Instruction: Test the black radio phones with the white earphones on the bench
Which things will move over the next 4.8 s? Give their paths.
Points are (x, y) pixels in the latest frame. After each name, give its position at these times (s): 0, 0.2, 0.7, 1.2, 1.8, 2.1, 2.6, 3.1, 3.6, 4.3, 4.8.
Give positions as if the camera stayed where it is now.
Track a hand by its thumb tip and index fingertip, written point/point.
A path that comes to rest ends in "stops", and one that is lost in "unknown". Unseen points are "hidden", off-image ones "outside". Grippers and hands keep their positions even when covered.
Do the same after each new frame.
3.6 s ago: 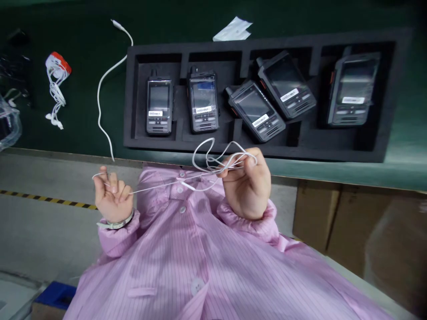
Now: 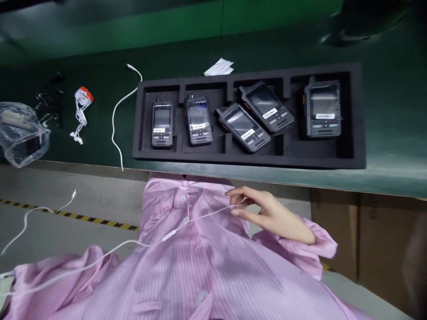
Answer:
white wired earphones: (150, 244) (155, 243) (174, 243) (173, 226) (196, 122) (180, 125) (181, 131) (179, 128) (181, 126) (182, 128) (209, 130)
black radio phone: (162, 124) (162, 124) (162, 124) (162, 124) (162, 124) (158, 127) (159, 130) (158, 127) (159, 125) (157, 122) (170, 120)
right hand: (229, 212)/(226, 199) (215, 219)/(203, 207) (156, 189)/(133, 215) (208, 160)/(201, 165) (177, 136)/(169, 117) (164, 140)/(166, 119) (162, 144)/(169, 123) (160, 143)/(165, 120) (159, 142)/(166, 120) (165, 137)/(169, 115) (186, 137)/(179, 117)

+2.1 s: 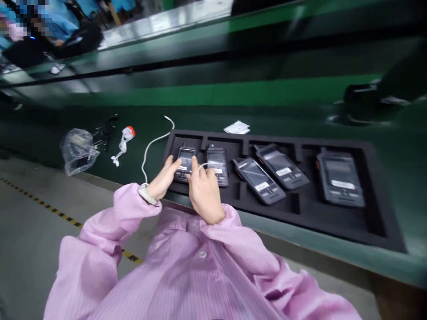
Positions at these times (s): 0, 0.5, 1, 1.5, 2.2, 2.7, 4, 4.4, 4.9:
white wired earphones: (204, 165) (204, 170) (202, 167) (204, 166) (205, 169) (228, 176) (237, 182) (236, 192) (228, 193)
black radio phone: (185, 164) (185, 166) (184, 163) (185, 162) (185, 160) (196, 163) (194, 169) (196, 172) (196, 173)
left hand: (180, 158)/(173, 154) (182, 154)/(186, 161) (181, 150)/(184, 160) (181, 157)/(184, 160) (178, 157)/(180, 161) (192, 160)/(197, 159) (186, 168)/(194, 165) (186, 171)/(195, 167) (186, 171)/(195, 171)
right hand: (188, 175)/(192, 158) (186, 178)/(194, 162) (184, 176)/(192, 159) (183, 176)/(192, 158) (190, 174)/(195, 156) (208, 178)/(204, 160) (221, 180)/(213, 165) (215, 194)/(204, 184) (212, 201)/(199, 197)

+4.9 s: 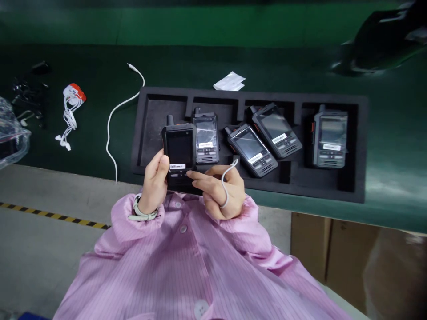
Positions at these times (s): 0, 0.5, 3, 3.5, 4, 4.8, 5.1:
white wired earphones: (224, 180) (219, 186) hidden (209, 156) stops
right hand: (203, 190)/(187, 188) (196, 201)/(178, 197) unknown

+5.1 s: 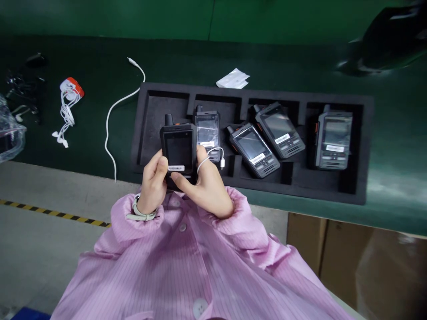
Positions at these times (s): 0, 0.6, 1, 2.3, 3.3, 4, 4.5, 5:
white wired earphones: (208, 156) (210, 159) (212, 158) (225, 191) (221, 155) stops
black radio phone: (179, 155) (180, 155) (173, 155) (165, 161) (180, 149) stops
left hand: (165, 156)/(177, 146) (165, 154)/(177, 146) (163, 154)/(175, 153) (162, 165)/(162, 151) (172, 142)/(179, 147) (167, 145)/(179, 146) stops
right hand: (174, 174)/(181, 153) (184, 174)/(179, 143) (177, 178)/(177, 147) (179, 187)/(190, 146) (192, 163)/(185, 138) (188, 166)/(182, 140) stops

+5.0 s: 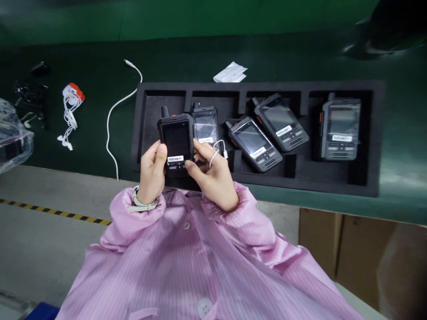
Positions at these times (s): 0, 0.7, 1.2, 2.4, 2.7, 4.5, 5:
white wired earphones: (216, 152) (215, 151) (209, 151) (207, 172) (207, 175) (191, 183) (189, 196)
black radio phone: (177, 146) (176, 145) (170, 148) (159, 156) (159, 159) (170, 168) (173, 168)
left hand: (164, 142)/(177, 145) (164, 143)/(176, 148) (159, 142)/(170, 145) (150, 144)/(164, 148) (156, 144)/(164, 148) (160, 153)/(170, 165) (165, 152)/(174, 168)
right hand: (186, 163)/(180, 139) (185, 162)/(180, 138) (175, 170)/(179, 132) (155, 191)/(164, 151) (148, 195)/(165, 144) (185, 191)/(184, 202) (181, 197)/(181, 196)

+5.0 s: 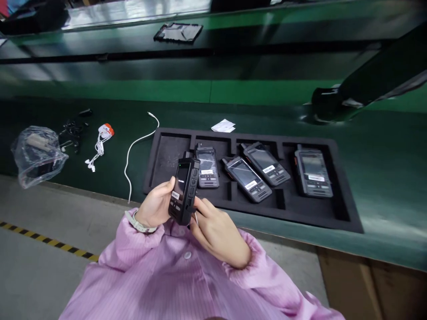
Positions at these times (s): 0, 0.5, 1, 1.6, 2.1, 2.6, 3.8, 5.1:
white wired earphones: (196, 218) (206, 213) (207, 180) (211, 199) (219, 176) (216, 193) (224, 189) hidden
black radio phone: (183, 190) (192, 181) (194, 184) (182, 168) (183, 166) (182, 164) (185, 164) hidden
left hand: (178, 176)/(185, 189) (185, 169)/(198, 175) (192, 167)/(194, 178) (178, 161)/(181, 170) (177, 159)/(180, 171) (179, 157)/(184, 165) (180, 158)/(186, 165) unknown
right hand: (189, 216)/(189, 218) (209, 181)/(194, 201) (207, 163)/(202, 178) (211, 165)/(205, 189) (212, 175)/(228, 197) (222, 189)/(223, 213) (214, 172)/(211, 192) unknown

